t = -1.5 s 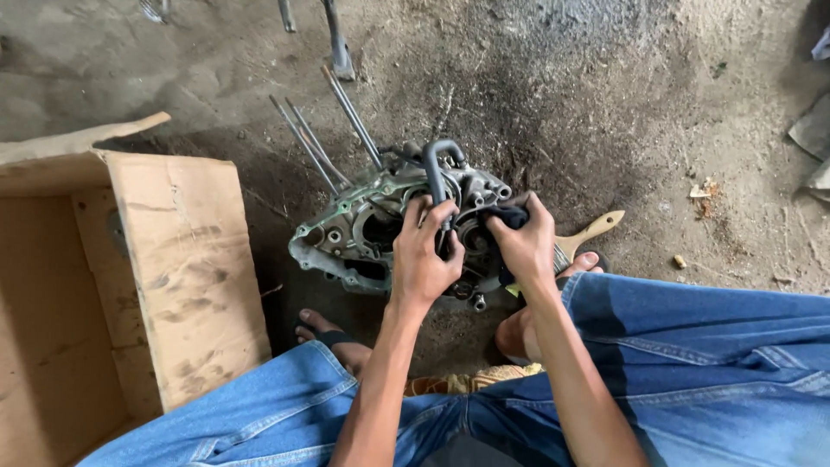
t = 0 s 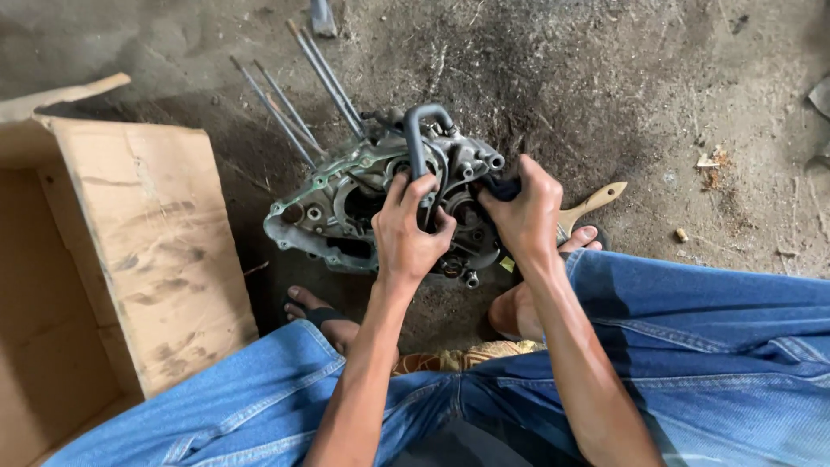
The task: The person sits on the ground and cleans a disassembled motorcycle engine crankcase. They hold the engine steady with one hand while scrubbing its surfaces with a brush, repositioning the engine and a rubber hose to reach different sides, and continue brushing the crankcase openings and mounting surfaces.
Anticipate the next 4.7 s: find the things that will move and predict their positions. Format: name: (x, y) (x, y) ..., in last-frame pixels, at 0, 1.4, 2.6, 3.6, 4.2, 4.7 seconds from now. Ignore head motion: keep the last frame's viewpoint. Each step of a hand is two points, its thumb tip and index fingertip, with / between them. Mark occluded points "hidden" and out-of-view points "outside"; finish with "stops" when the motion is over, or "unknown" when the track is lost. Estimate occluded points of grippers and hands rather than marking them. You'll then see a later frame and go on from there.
dark cleaning rag: (503, 189) (527, 217) (489, 268) (428, 220) (415, 218) (424, 224)
wooden-handled paintbrush: (575, 214) (575, 214) (575, 214) (560, 230) (580, 206) (491, 252)
gray rubber hose: (415, 139) (417, 146) (442, 166) stops
left hand: (442, 210)/(431, 176) (428, 223)/(437, 183) (420, 225)/(429, 176) (405, 234)/(390, 196) (424, 216)/(416, 201) (443, 229)/(425, 190)
right hand: (484, 192)/(509, 185) (516, 232)/(505, 206) (499, 278)/(493, 235) (555, 216)/(614, 214) (583, 182)/(598, 175) (505, 218)/(527, 194)

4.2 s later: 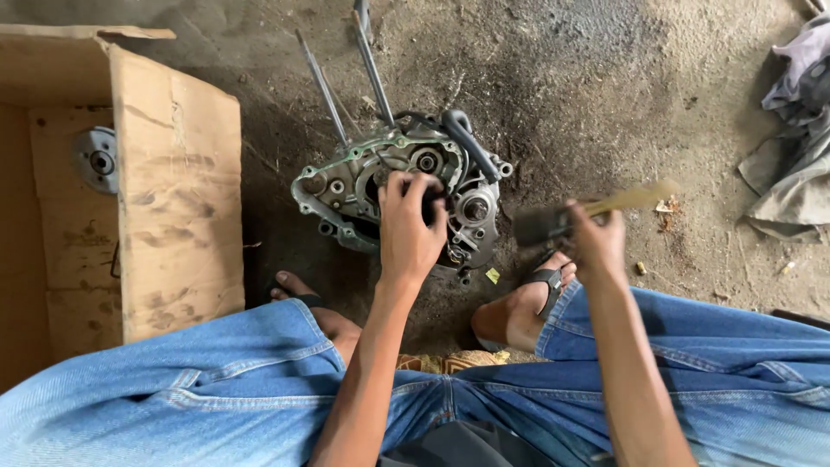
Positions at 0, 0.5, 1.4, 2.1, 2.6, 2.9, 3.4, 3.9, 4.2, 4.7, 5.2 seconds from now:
wooden-handled paintbrush: (581, 213) (548, 212) (550, 210) (543, 216) (549, 222) (536, 207) (558, 202) (563, 216) (579, 205) (579, 197) (547, 273)
left hand: (438, 204)/(435, 187) (455, 218)/(444, 178) (453, 219)/(449, 184) (456, 219)/(455, 186) (456, 220)/(454, 185) (459, 218)/(455, 182) (459, 217)/(455, 183) stops
right hand: (573, 203)/(583, 200) (522, 208)/(545, 188) (562, 195)/(560, 176) (519, 213)/(537, 203) (520, 212)/(529, 187) (538, 212)/(523, 197) (541, 201)/(546, 180) (531, 210)/(538, 188) (536, 206)/(559, 171) (529, 191)/(545, 165) (507, 265)/(516, 246)

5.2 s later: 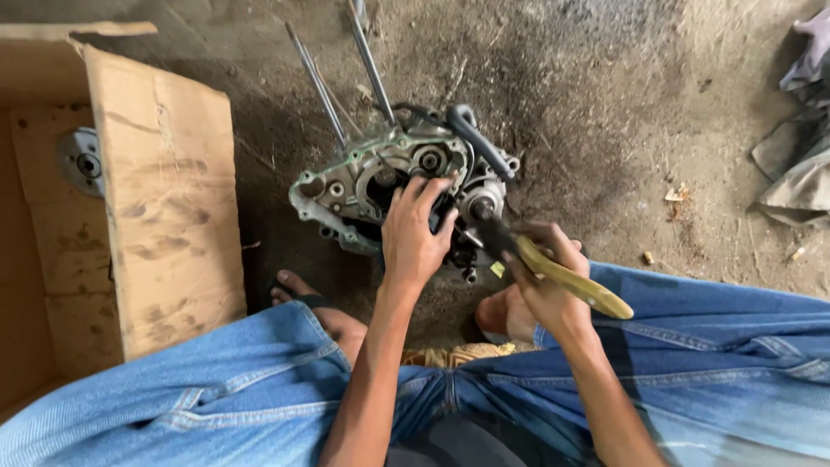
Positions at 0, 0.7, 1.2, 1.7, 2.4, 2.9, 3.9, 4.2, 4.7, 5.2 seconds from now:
wooden-handled paintbrush: (545, 267) (531, 265) (512, 256) (523, 257) (519, 252) (508, 240) (486, 233) (515, 231) (491, 228) (507, 239)
left hand: (454, 211)/(447, 181) (446, 210)/(448, 173) (436, 207)/(449, 172) (429, 208)/(449, 168) (429, 211)/(455, 170) (432, 208)/(455, 173) (428, 210)/(454, 170) (426, 215)/(455, 169) (423, 215)/(446, 175) (430, 214)/(456, 170)
right hand: (503, 259)/(511, 238) (512, 271)/(508, 244) (503, 271)/(499, 240) (502, 261)/(492, 236) (494, 258)/(486, 236) (486, 242)/(480, 212) (472, 237)/(463, 209) (484, 237)/(479, 209) (468, 234)/(467, 208) (504, 255)/(511, 233)

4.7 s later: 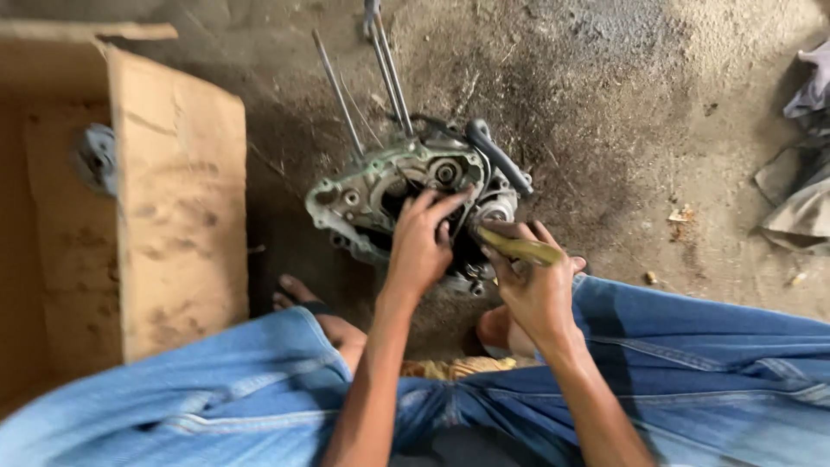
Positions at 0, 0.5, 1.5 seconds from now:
wooden-handled paintbrush: (511, 245) (523, 256) (532, 249)
right hand: (487, 250)/(488, 224) (519, 272)/(528, 251) (519, 278)/(526, 253)

